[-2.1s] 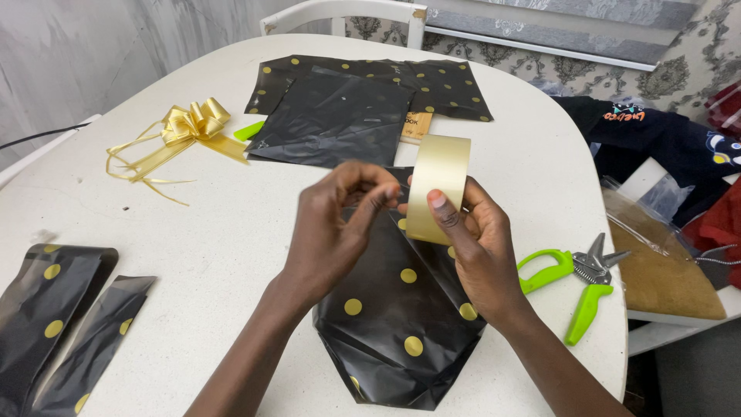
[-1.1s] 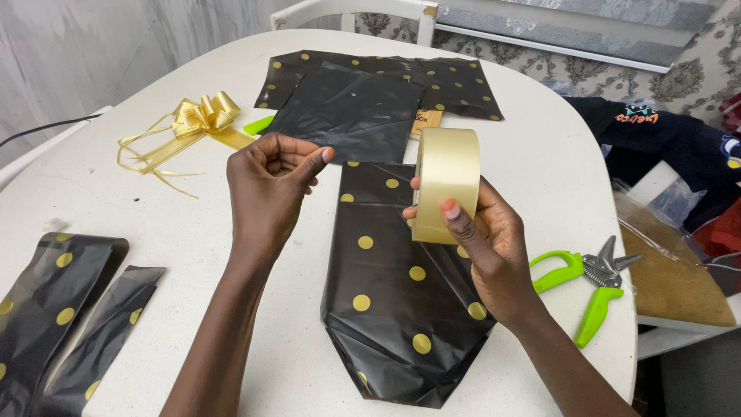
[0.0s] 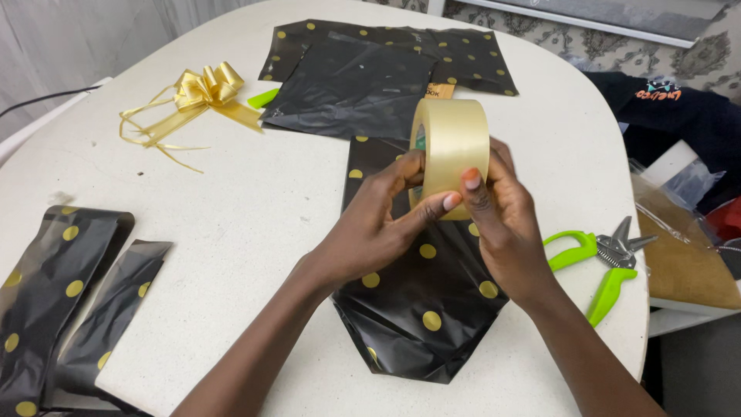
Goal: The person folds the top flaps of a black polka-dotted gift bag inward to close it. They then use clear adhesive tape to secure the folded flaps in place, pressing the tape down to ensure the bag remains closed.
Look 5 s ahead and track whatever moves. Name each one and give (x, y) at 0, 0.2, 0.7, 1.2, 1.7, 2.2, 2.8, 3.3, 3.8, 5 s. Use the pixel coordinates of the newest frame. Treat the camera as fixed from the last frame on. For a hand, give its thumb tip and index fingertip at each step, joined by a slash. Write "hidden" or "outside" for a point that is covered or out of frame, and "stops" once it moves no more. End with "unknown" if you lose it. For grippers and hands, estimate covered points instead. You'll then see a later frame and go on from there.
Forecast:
roll of clear adhesive tape: (450, 156) (433, 147) (412, 148) (405, 147) (382, 135) (388, 137) (390, 136) (393, 139) (393, 142) (402, 146)
left hand: (458, 201)/(454, 173) (442, 190)/(441, 162) (434, 188)/(416, 154) (431, 188)/(414, 151) (413, 173)/(400, 150) (418, 177)/(400, 150) (414, 178)/(404, 147) (417, 178)/(407, 150) (418, 185)/(406, 159) (416, 177)/(407, 149)
right hand: (468, 177)/(451, 146) (445, 174)/(487, 119) (454, 175)/(456, 154) (446, 180)/(459, 152) (426, 167)/(437, 140) (430, 177)/(441, 150) (428, 177)/(450, 133) (432, 179)/(452, 135) (435, 183)/(449, 143) (434, 178)/(451, 134)

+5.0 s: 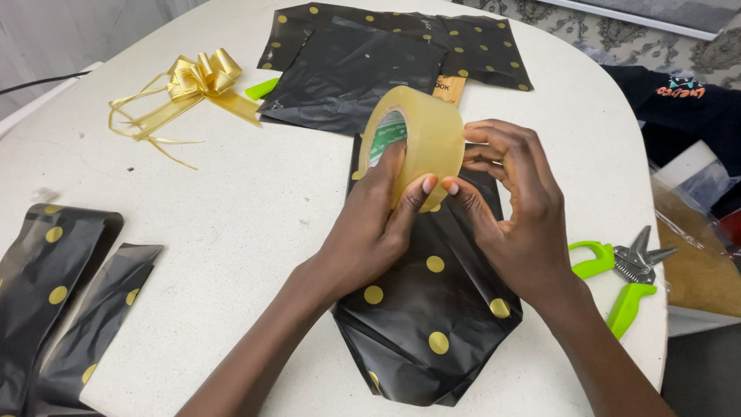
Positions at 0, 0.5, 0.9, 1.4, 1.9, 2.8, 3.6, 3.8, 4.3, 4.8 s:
roll of clear adhesive tape: (412, 147) (412, 145) (414, 155) (422, 170) (423, 178) (426, 176) (425, 176) (428, 172) (416, 176) (413, 179)
left hand: (428, 182)/(417, 149) (426, 182)/(422, 150) (440, 199)/(419, 157) (456, 211)/(433, 167) (456, 209)/(433, 178) (458, 208)/(434, 171) (454, 206)/(433, 171) (453, 211)/(432, 169) (445, 214)/(423, 180) (451, 218)/(428, 182)
right hand: (448, 183)/(469, 135) (448, 180)/(452, 146) (455, 182)/(459, 155) (462, 179)/(481, 153) (456, 182)/(471, 156) (464, 182)/(477, 162) (465, 180)/(477, 163) (468, 187)/(469, 163) (473, 189)/(474, 164) (468, 186)/(476, 172)

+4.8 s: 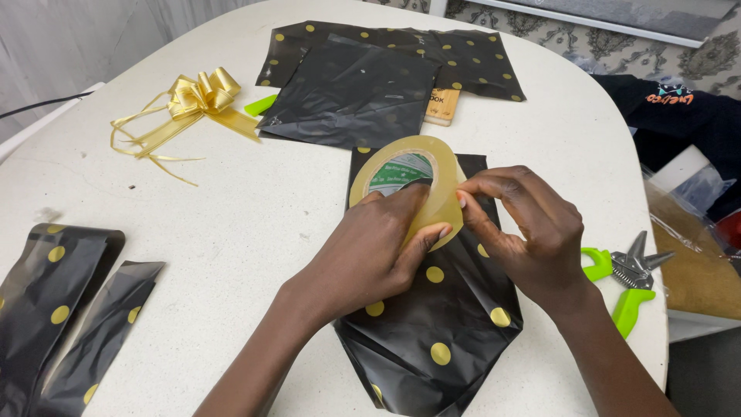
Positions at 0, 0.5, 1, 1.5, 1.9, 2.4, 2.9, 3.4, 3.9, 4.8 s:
left hand: (446, 229)/(424, 194) (438, 224)/(416, 188) (435, 223)/(415, 190) (443, 228)/(424, 197) (448, 228)/(428, 196) (443, 216)/(426, 184) (451, 225)/(430, 192) (444, 205)/(421, 186) (447, 216)/(426, 197) (429, 231)/(411, 169)
right hand: (462, 198)/(469, 185) (456, 206)/(465, 177) (448, 203)/(463, 189) (463, 199)/(478, 186) (462, 202)/(475, 188) (454, 200)/(461, 167) (467, 187)/(480, 185) (460, 187)/(471, 165) (463, 187)/(465, 177) (462, 194)/(464, 188)

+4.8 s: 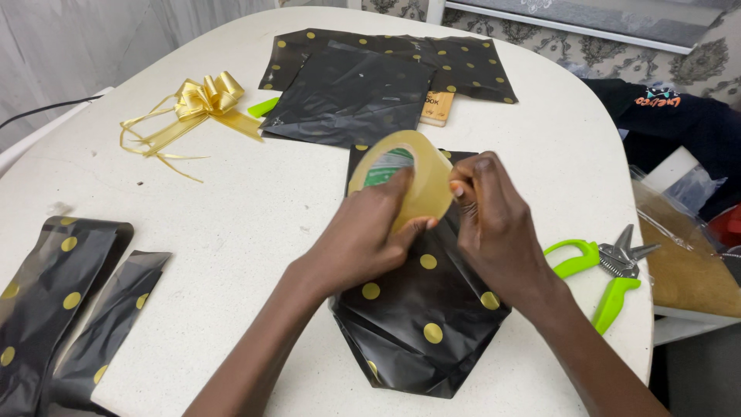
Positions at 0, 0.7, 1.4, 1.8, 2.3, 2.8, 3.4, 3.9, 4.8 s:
roll of clear adhesive tape: (401, 183) (393, 189) (394, 188) (392, 189) (398, 192) (402, 195) (357, 174) (258, 185) (264, 194)
small piece of clear tape: hidden hidden hidden hidden hidden hidden (514, 153) (451, 176) (432, 206)
left hand: (426, 222)/(410, 164) (413, 230)/(398, 179) (414, 230)/(400, 183) (412, 233)/(399, 189) (427, 227)/(400, 180) (435, 228)/(410, 182) (389, 207)/(373, 179) (294, 202)/(280, 186) (422, 208)/(423, 202)
right hand: (457, 187)/(459, 181) (460, 172)/(457, 165) (446, 189)/(439, 185) (433, 197)/(437, 189) (442, 186)/(438, 181) (458, 185)/(448, 184) (531, 150)/(519, 151) (448, 191)/(457, 172) (425, 227)/(433, 198)

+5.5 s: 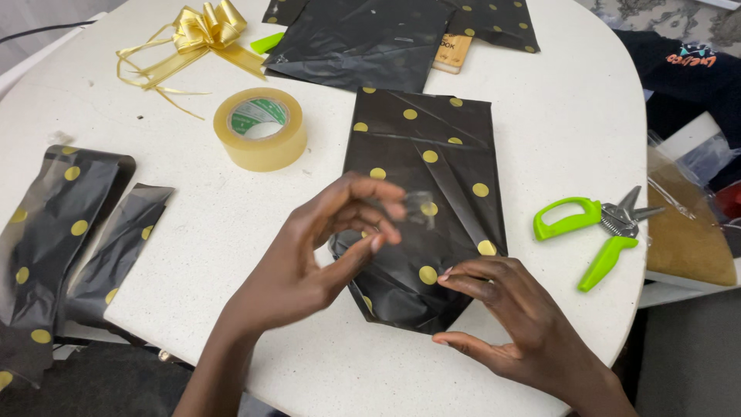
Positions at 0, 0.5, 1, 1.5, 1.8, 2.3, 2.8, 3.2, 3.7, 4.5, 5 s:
small piece of clear tape: (418, 207) (398, 254) (386, 230) (371, 229) (390, 239) (378, 220) (376, 213) (403, 247) (422, 268) (392, 222) (384, 242)
left hand: (377, 246)/(401, 200) (345, 287)/(379, 243) (357, 292)/(372, 227) (354, 287)/(357, 221) (364, 298)/(374, 228) (346, 266)/(362, 211) (336, 252)/(359, 200) (347, 254)/(380, 231) (364, 274)/(401, 255) (376, 269)/(376, 207) (363, 278)/(366, 224)
right hand: (439, 349)/(446, 280) (454, 301)/(439, 263) (460, 316)/(474, 280) (464, 333)/(474, 299) (459, 343)/(466, 315) (454, 333)/(469, 293) (494, 274)/(493, 249) (487, 285)/(471, 266) (463, 295)/(439, 274) (465, 339)/(474, 302) (464, 320)/(451, 301)

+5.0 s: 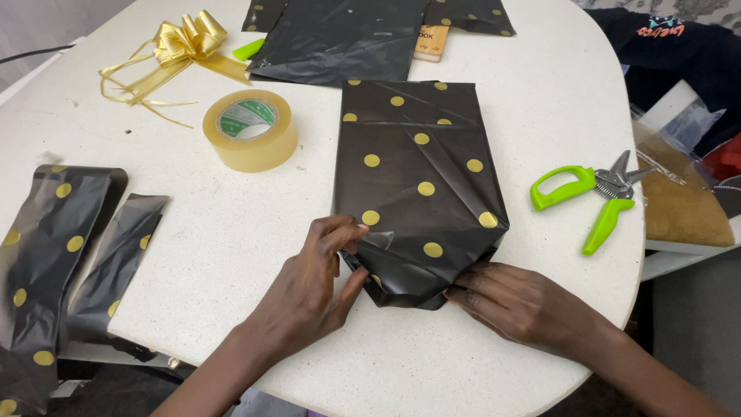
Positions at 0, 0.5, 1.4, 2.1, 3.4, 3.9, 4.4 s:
black gift bag with gold polka dots: (417, 191) (417, 191) (417, 191) (417, 191) (417, 191) (416, 161) (439, 26)
small piece of clear tape: (380, 240) (375, 248) (392, 206) (415, 256) (344, 203) (339, 158) outside
left hand: (362, 279)/(360, 224) (377, 308)/(356, 236) (371, 253)/(372, 202) (370, 261)/(396, 244) (363, 263)/(332, 199) (377, 218)/(323, 154) (374, 42)/outside
right hand: (467, 311)/(452, 293) (474, 271)/(477, 259) (459, 255)/(457, 218) (469, 259)/(451, 251) (469, 263)/(470, 187) (484, 230)/(484, 181) (502, 62)/(536, 85)

